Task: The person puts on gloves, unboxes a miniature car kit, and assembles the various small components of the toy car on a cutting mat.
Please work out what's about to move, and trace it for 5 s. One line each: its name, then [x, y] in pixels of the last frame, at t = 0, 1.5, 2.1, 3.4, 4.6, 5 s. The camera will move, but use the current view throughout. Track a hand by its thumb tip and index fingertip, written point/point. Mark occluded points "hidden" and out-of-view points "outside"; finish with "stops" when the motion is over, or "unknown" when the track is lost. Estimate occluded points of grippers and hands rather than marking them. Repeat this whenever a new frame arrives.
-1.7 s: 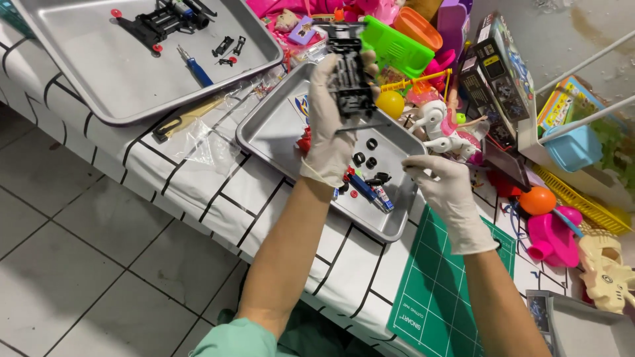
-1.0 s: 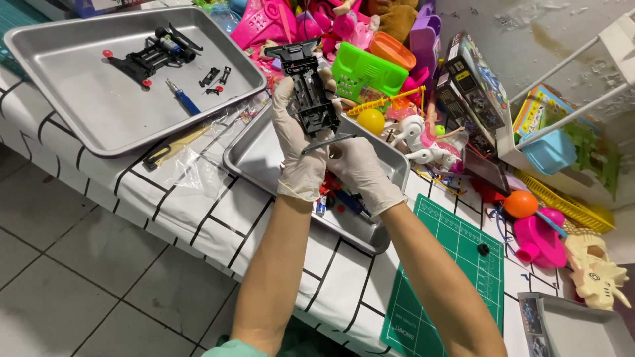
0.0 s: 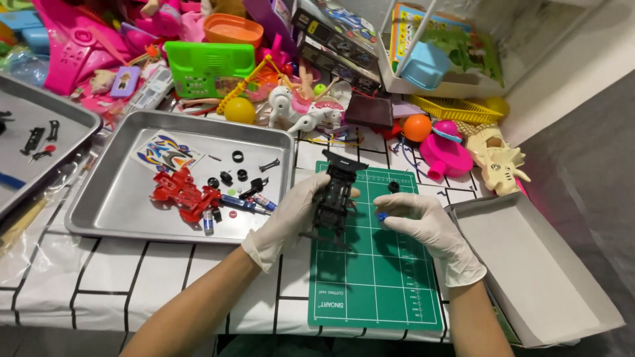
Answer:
black toy car chassis: [334, 198] [352, 250] stops
small silver motor with blue cap: [382, 216] [386, 243] stops
red toy car body shell: [185, 193] [185, 193] [185, 193] [143, 172] [148, 178] [148, 178]
left hand: [339, 175]/[350, 177] [347, 232]/[340, 205] [212, 204]/[217, 195] [215, 188]/[217, 186] [317, 221]/[306, 232] [313, 225]/[313, 234]
right hand: [381, 224]/[374, 201] [379, 255]/[373, 235] [379, 250]/[372, 229] [382, 248]/[375, 223] [384, 241]/[377, 217] [388, 239]/[381, 215]

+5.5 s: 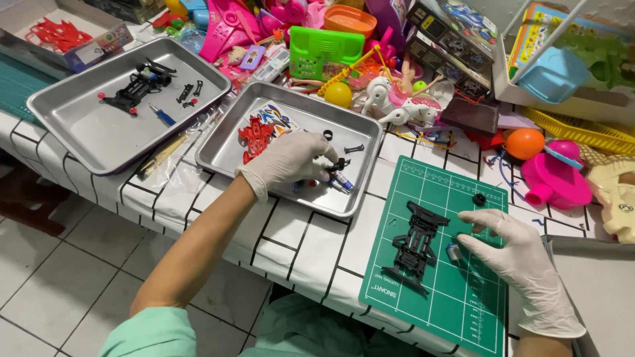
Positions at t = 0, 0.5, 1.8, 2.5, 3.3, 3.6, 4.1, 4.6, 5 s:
blue-handled screwdriver: [309, 162] [299, 147] [264, 156] [263, 156] [266, 156] [258, 149] [211, 103] [238, 140] [239, 155]
red toy car body shell: [255, 138] [255, 138] [255, 138] [255, 138] [255, 138] [247, 128] [237, 122] [258, 145] [256, 140]
left hand: [328, 178]/[336, 162] [293, 152]/[304, 143] [327, 174]/[328, 166] [324, 189]/[322, 189] [264, 164]/[277, 149] [256, 155]/[265, 138] [219, 108]/[222, 93] [233, 145]/[241, 131] [240, 155]/[249, 145]
right hand: [460, 243]/[460, 216] [441, 232]/[437, 211] [363, 162]/[348, 160] [344, 164]/[340, 159] [373, 178]/[368, 163] [405, 192]/[406, 181] [437, 199]/[439, 190] [464, 211]/[469, 200] [461, 213]/[463, 202]

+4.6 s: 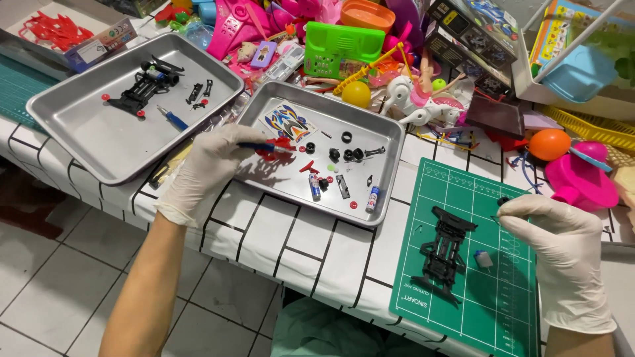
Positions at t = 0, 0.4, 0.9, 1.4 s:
blue-handled screwdriver: [260, 147] [260, 162] [253, 162] hidden
left hand: [254, 152]/[263, 138] [260, 162]/[270, 152] [338, 192]/[346, 183] [302, 160]/[313, 152]
right hand: [500, 221]/[506, 209] [496, 223]/[499, 211] [506, 225]/[508, 212] [509, 238]/[507, 220]

